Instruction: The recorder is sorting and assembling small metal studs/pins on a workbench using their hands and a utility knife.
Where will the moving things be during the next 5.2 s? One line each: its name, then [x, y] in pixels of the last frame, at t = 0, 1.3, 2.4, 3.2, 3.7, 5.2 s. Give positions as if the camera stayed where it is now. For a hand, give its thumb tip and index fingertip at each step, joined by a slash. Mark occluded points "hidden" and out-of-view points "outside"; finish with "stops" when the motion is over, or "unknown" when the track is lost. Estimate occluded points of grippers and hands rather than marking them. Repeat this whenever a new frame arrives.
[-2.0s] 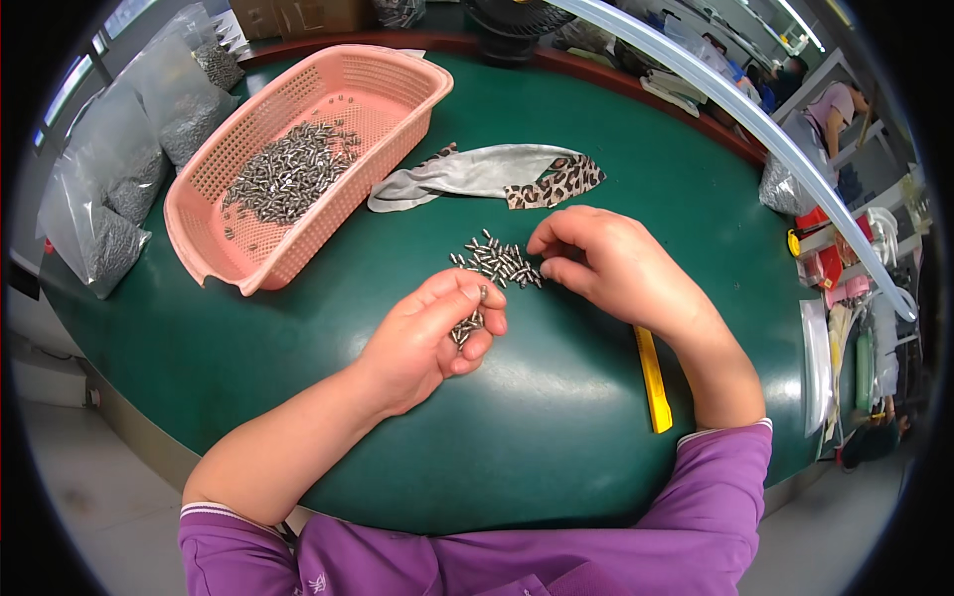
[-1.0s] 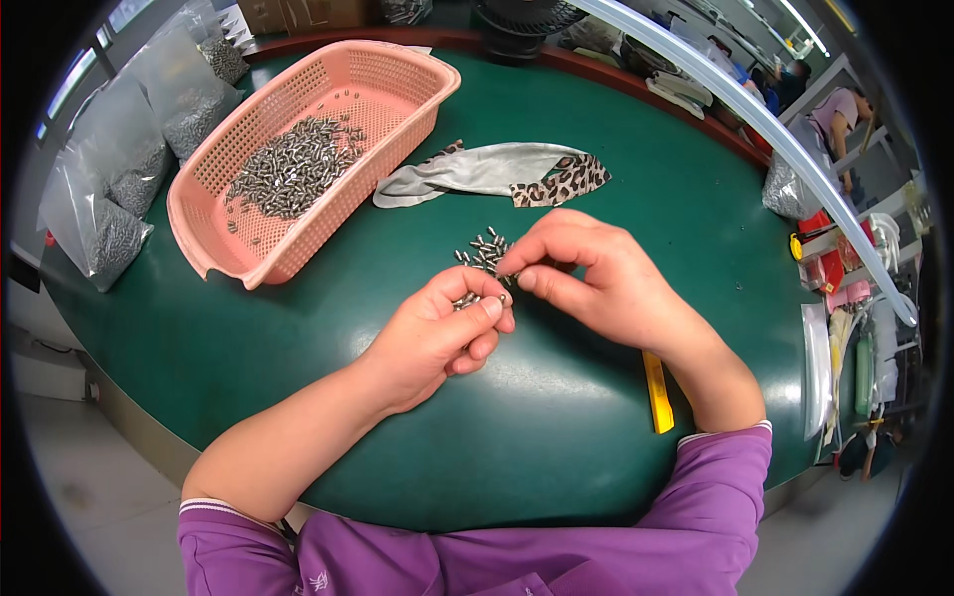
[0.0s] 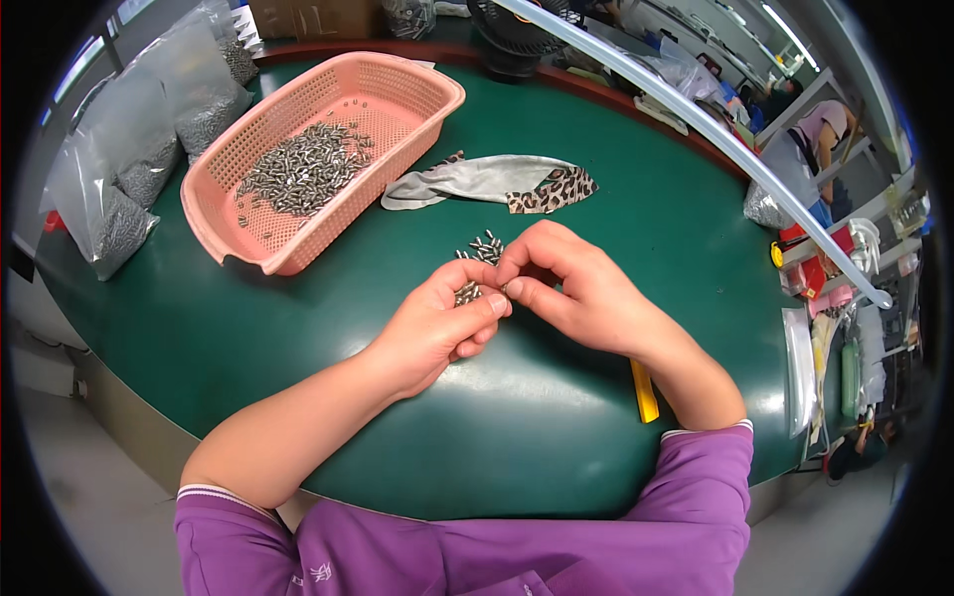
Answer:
handful of metal studs: [468, 295] [473, 323] stops
left hand: [501, 297]/[504, 285] [503, 296]/[510, 298] [485, 285]/[506, 306] [489, 295]/[504, 300] [502, 300]/[506, 310] [493, 293]/[500, 298]
right hand: [516, 281]/[514, 274] [529, 275]/[526, 271] [546, 288]/[540, 274] [539, 302]/[543, 295] [516, 319]/[526, 304] [557, 276]/[545, 253]

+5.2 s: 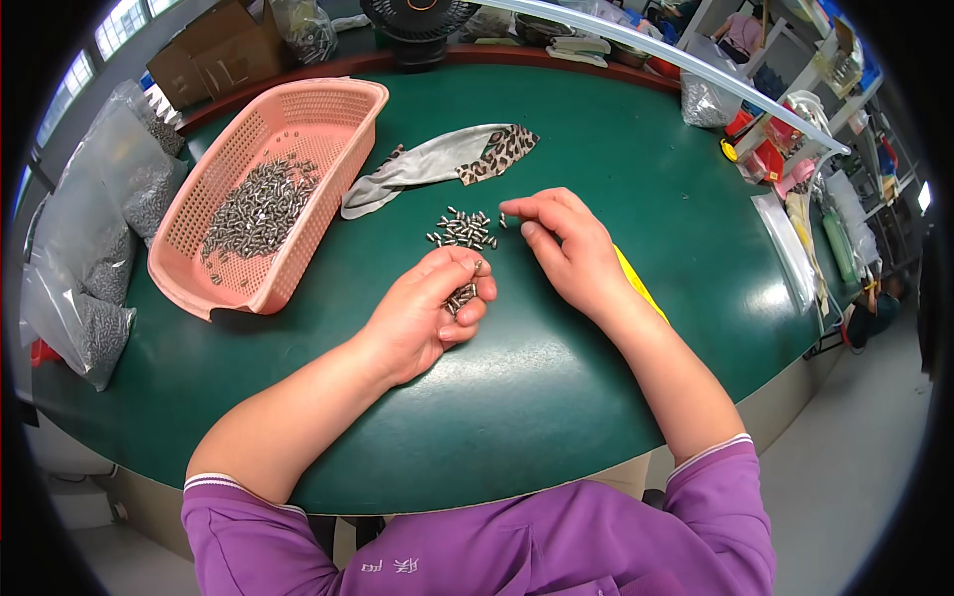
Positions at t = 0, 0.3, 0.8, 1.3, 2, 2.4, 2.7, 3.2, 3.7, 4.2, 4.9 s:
handful of metal studs: [461, 298] [458, 292] [462, 304] [465, 299] [463, 297] [465, 303] [459, 277] [461, 291] [464, 294] [465, 298] [477, 291]
left hand: [472, 261]/[481, 265] [463, 257]/[482, 266] [480, 264]/[488, 268] [478, 262]/[487, 272] [471, 259]/[490, 270] [480, 266]/[492, 268] [487, 273]/[492, 263] [466, 255]/[486, 265] [466, 253]/[489, 265] [477, 257]/[487, 271] [482, 252]/[499, 269]
right hand: [527, 228]/[508, 211] [525, 238]/[509, 218] [508, 248]/[502, 242] [527, 234]/[509, 212] [529, 241]/[525, 231] [529, 240]/[522, 223] [498, 267]/[487, 234] [525, 245]/[511, 232] [515, 254]/[516, 244] [508, 242]/[500, 235] [515, 184]/[511, 166]

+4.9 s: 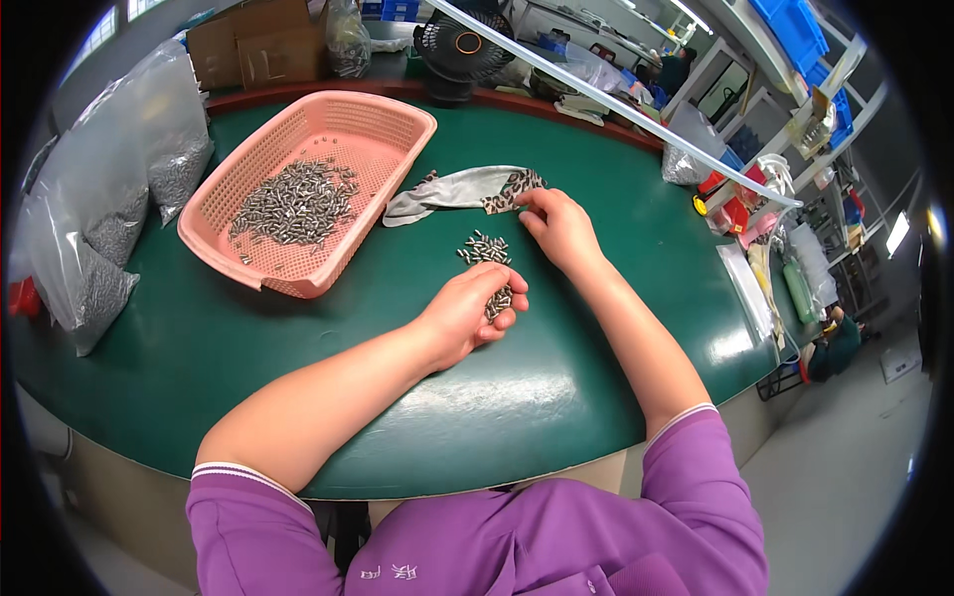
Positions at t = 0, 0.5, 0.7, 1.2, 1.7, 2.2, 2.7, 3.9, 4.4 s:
handful of metal studs: [498, 302] [492, 302] [487, 304] [483, 297] stops
left hand: [506, 270]/[518, 286] [504, 264]/[510, 281] [504, 265]/[507, 274] [494, 266]/[498, 277] [479, 255]/[494, 275] [499, 267]/[500, 275] [486, 260]/[500, 278] stops
right hand: [525, 220]/[524, 205] [536, 231]/[533, 227] [526, 254]/[521, 248] [534, 248]/[526, 239] [518, 271]/[518, 262] [513, 270]/[513, 262] [515, 272]/[515, 260] [513, 268]/[507, 258] [515, 274]/[515, 267]

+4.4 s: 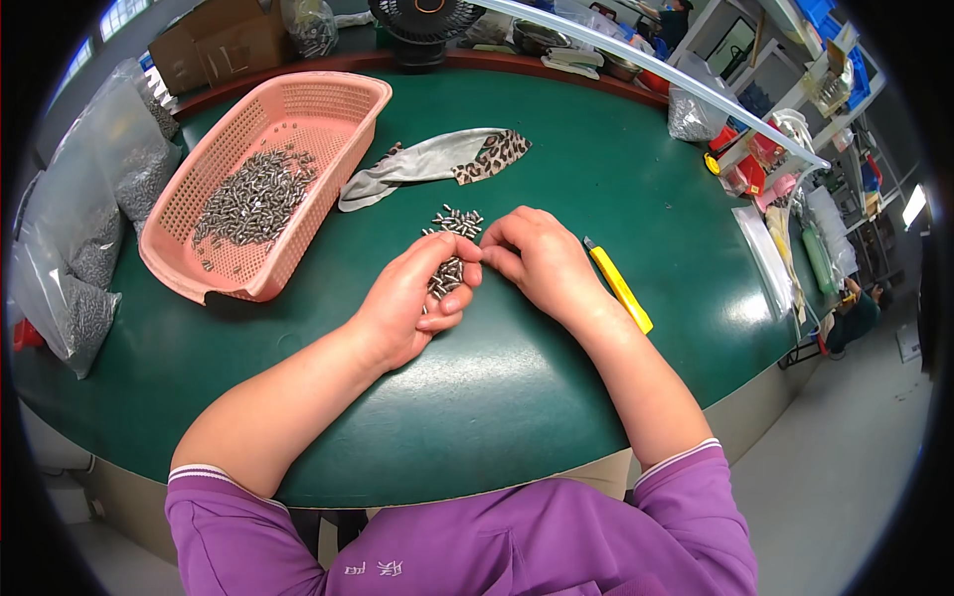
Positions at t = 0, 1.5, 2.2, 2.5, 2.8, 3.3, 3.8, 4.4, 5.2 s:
yellow utility knife: [619, 285] [619, 285] [619, 285] [619, 285] [619, 285] [616, 289] [623, 432] [580, 484] [534, 465]
left hand: [452, 241]/[470, 254] [457, 238]/[463, 243] [259, 110]/[264, 112] [246, 187]/[239, 187] [250, 192]/[243, 184] [390, 313]/[385, 304] [462, 412]/[465, 401] [464, 423]/[461, 418] [470, 428]/[463, 428]
right hand: [494, 251]/[494, 242] [485, 245]/[477, 232] [465, 234]/[463, 228] [475, 225]/[471, 220] [490, 215]/[484, 208] [616, 283]/[621, 252] [617, 445]/[622, 408] [567, 496]/[571, 450] [539, 484]/[530, 439]

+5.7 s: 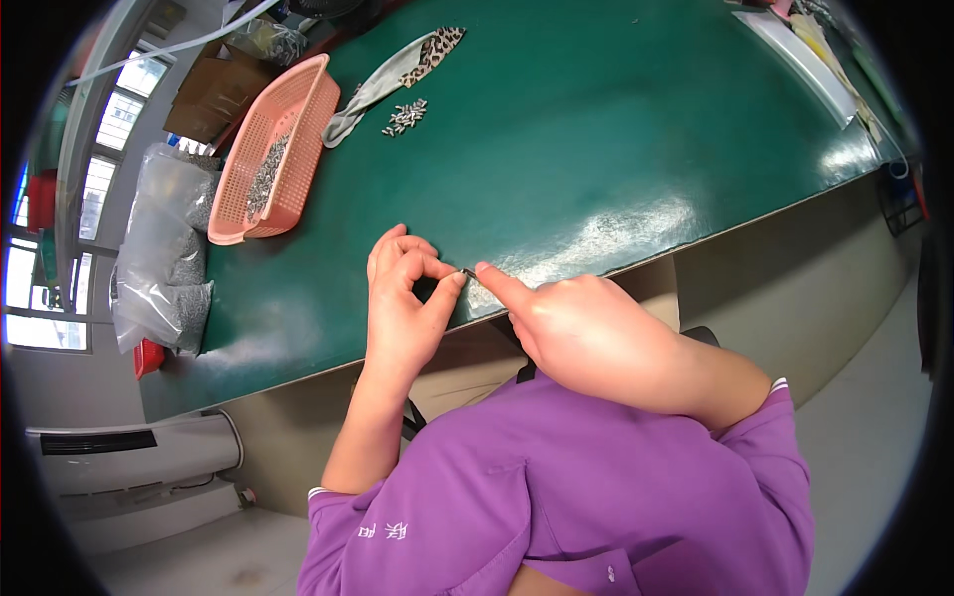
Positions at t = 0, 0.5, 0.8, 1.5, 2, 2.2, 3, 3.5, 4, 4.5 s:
yellow utility knife: [575, 203] [633, 117] [625, 125] [635, 119] [610, 105] hidden hidden hidden hidden [544, 71]
single metal stud: [464, 271] hidden hidden hidden [354, 163] hidden hidden hidden hidden hidden
left hand: [454, 280]/[443, 280] [416, 265]/[408, 265] [413, 263]/[414, 254] [408, 259]/[404, 247] [348, 161]/[357, 147] [355, 131]/[365, 122] [386, 145]/[394, 137] [385, 138]/[400, 136] stops
right hand: [530, 322]/[492, 271] [639, 144]/[628, 101] [629, 146]/[628, 112] [648, 136]/[641, 105] [613, 114]/[595, 74] [482, 104]/[466, 90] [419, 117]/[423, 113] [408, 113]/[403, 106] [446, 98]/[429, 91] [412, 115]/[406, 115]

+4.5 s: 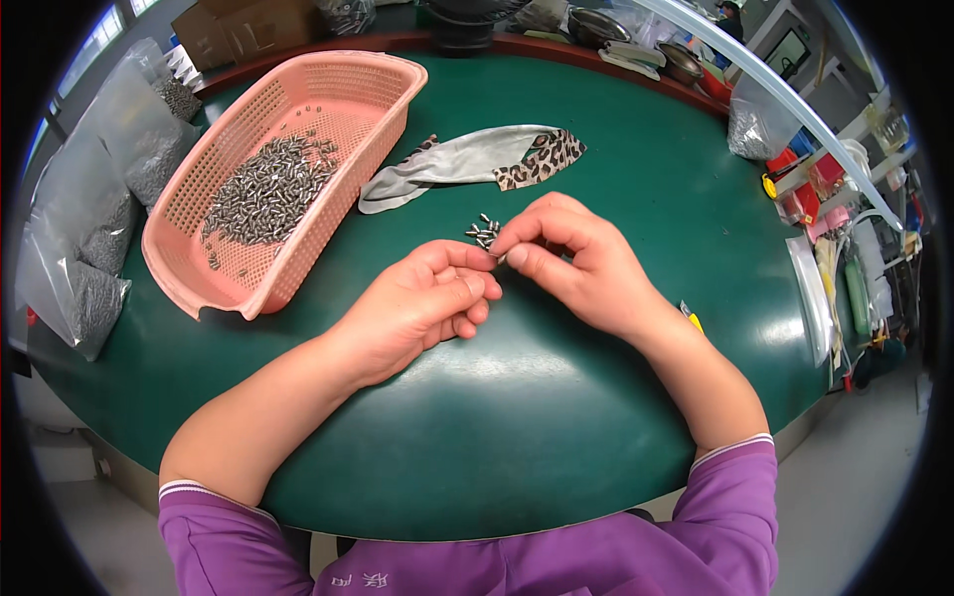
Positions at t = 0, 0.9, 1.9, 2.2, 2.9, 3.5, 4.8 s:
small bunch of metal studs: [466, 280] [454, 289] [451, 305] [452, 299] [445, 320] [452, 301] [455, 308]
left hand: [478, 277]/[489, 265] [460, 251]/[484, 265] [468, 263]/[490, 273] [461, 253]/[485, 270] [480, 275]/[485, 278] [463, 262]/[481, 276] [475, 267]/[486, 285]
right hand: [515, 253]/[507, 246] [537, 250]/[534, 237] [542, 234]/[535, 221] [536, 256]/[529, 241] [519, 256]/[514, 245] [530, 264]/[529, 252] [522, 252]/[515, 240]

